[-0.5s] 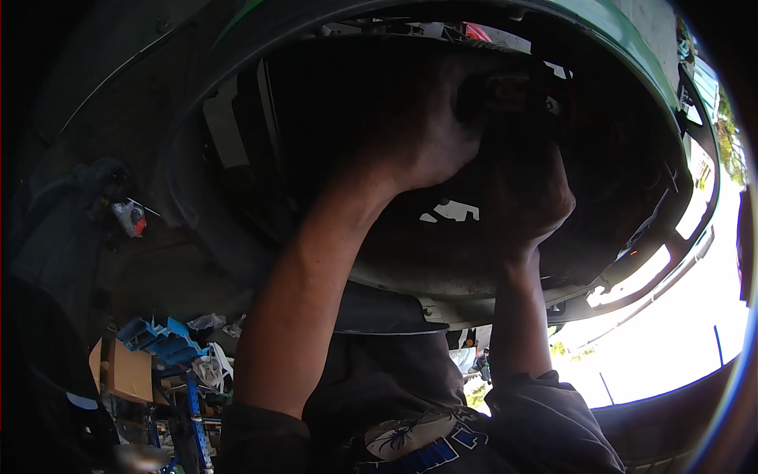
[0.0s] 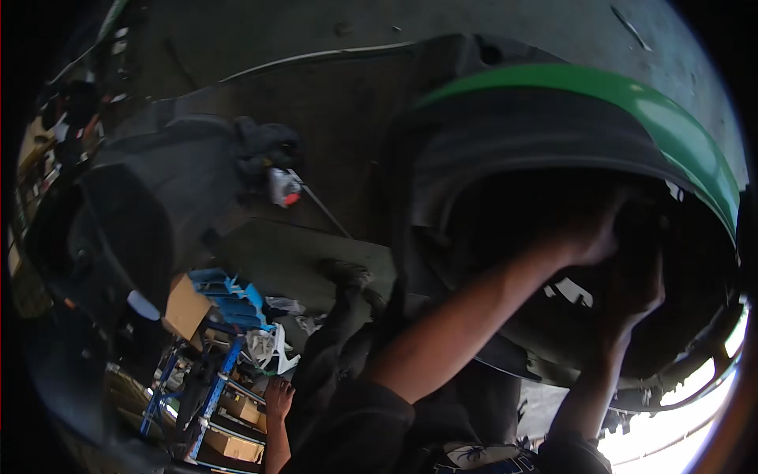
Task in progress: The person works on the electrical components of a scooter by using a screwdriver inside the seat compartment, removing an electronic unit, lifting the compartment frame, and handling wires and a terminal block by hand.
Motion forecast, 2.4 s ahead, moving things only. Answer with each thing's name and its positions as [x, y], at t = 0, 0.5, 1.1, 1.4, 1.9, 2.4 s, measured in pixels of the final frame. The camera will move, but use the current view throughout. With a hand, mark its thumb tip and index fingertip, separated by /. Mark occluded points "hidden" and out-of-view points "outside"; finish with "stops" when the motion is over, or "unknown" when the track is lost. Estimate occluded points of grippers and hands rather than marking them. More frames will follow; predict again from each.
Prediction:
right hand: [629, 241]/[645, 226] [635, 231]/[648, 213] [631, 234]/[642, 219] [623, 236]/[635, 222] [622, 235]/[632, 234] [620, 238]/[631, 236]

